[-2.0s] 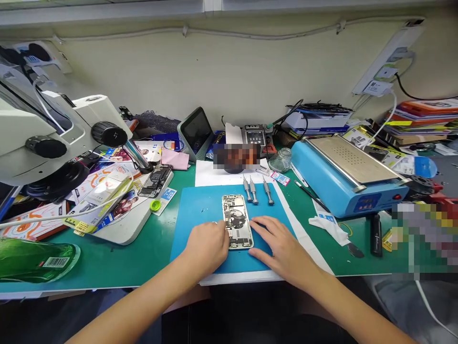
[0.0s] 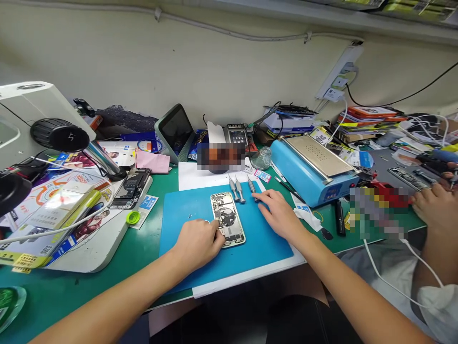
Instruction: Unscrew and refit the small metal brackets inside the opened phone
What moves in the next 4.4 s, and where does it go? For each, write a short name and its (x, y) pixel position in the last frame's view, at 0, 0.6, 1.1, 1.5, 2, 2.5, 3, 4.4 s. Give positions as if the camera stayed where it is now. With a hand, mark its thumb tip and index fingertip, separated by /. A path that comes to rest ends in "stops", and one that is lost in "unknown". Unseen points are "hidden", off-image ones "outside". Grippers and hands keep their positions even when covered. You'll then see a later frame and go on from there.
gray precision screwdriver: (233, 187) (233, 187) (233, 187) (233, 187) (233, 187) (233, 187) (233, 187) (266, 217)
gray precision screwdriver: (253, 188) (256, 197) (260, 191) (247, 192) (243, 190) (238, 187) stops
left hand: (216, 229)/(212, 235) (217, 229)/(213, 234) (217, 228)/(214, 234) (216, 228)/(212, 235) (217, 228)/(213, 234) (218, 229)/(214, 235) (217, 228)/(213, 234) (223, 237)/(219, 246)
right hand: (260, 201)/(250, 193) (256, 201)/(248, 190) (252, 202)/(251, 201) (257, 201)/(251, 203) (243, 203)/(241, 193) (238, 199)/(235, 193) (239, 198)/(232, 193) (269, 211)/(263, 212)

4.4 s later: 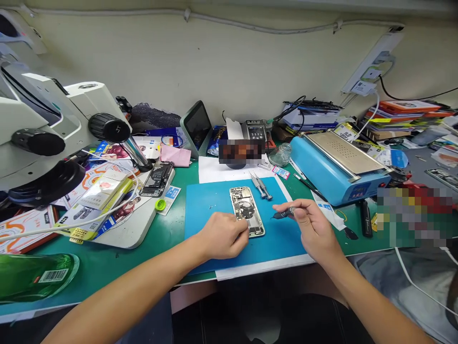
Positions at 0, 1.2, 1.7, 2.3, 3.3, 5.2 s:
gray precision screwdriver: (288, 212) (226, 194) (227, 193) (263, 178) (258, 181) (261, 185)
left hand: (244, 229)/(239, 238) (254, 254)/(241, 257) (251, 248)/(239, 254) (232, 200)/(230, 208) (233, 198)/(231, 198) (176, 277)/(182, 257)
right hand: (293, 205)/(285, 207) (223, 195)/(221, 182) (224, 197)/(222, 182) (254, 182)/(262, 165) (258, 184)/(264, 166) (259, 188)/(266, 169)

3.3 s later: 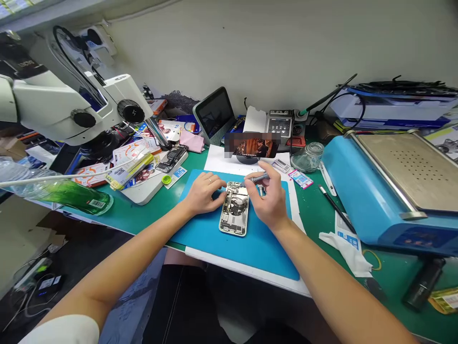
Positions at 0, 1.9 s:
left hand: (225, 190)/(225, 190) (166, 239)/(177, 227)

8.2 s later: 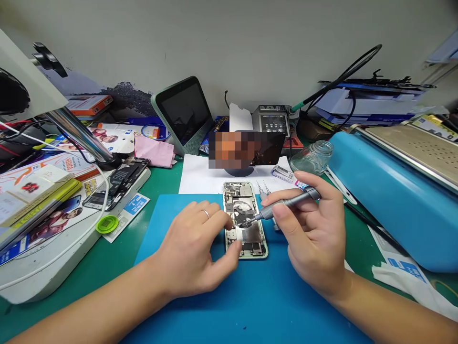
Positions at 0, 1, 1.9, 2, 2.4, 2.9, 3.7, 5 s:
left hand: (237, 238)/(230, 235) (235, 222)/(241, 222) (235, 224)/(238, 229) (235, 224)/(238, 229) (236, 226)/(240, 229) stops
right hand: (276, 203)/(293, 177) (272, 202)/(289, 177) (267, 200)/(287, 176) (267, 200)/(287, 176) (266, 202)/(286, 176) stops

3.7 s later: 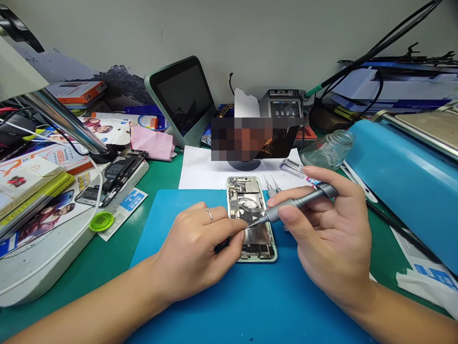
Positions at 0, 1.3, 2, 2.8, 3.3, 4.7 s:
right hand: (280, 202)/(303, 174) (279, 201)/(302, 173) (276, 207)/(304, 172) (272, 208)/(302, 171) (275, 207)/(303, 171) (274, 202)/(300, 171)

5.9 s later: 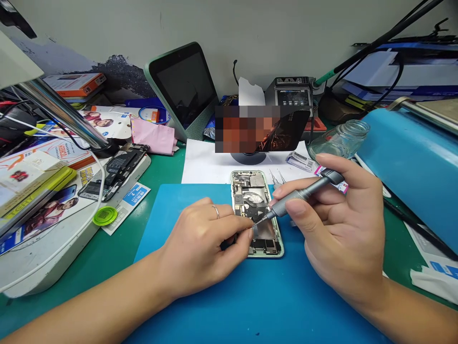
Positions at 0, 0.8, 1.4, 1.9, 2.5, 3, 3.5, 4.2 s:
gray precision screwdriver: (298, 196) (297, 197) (298, 196) (298, 205) (294, 195) (288, 198) (268, 200) (256, 203)
small metal bracket: hidden hidden (251, 227) (253, 223) (255, 219) (251, 220) (248, 219) hidden
left hand: (248, 226)/(254, 231) (248, 226)/(253, 234) (245, 227)/(250, 225) (252, 273)/(247, 287) (258, 277)/(258, 227) (271, 288)/(253, 228) (276, 297)/(252, 228) (277, 296)/(251, 228)
right hand: (284, 197)/(314, 163) (282, 197)/(311, 162) (282, 197)/(312, 163) (280, 208)/(314, 166) (278, 198)/(307, 161) (275, 199)/(305, 162) (251, 207)/(268, 172) (249, 210)/(253, 174)

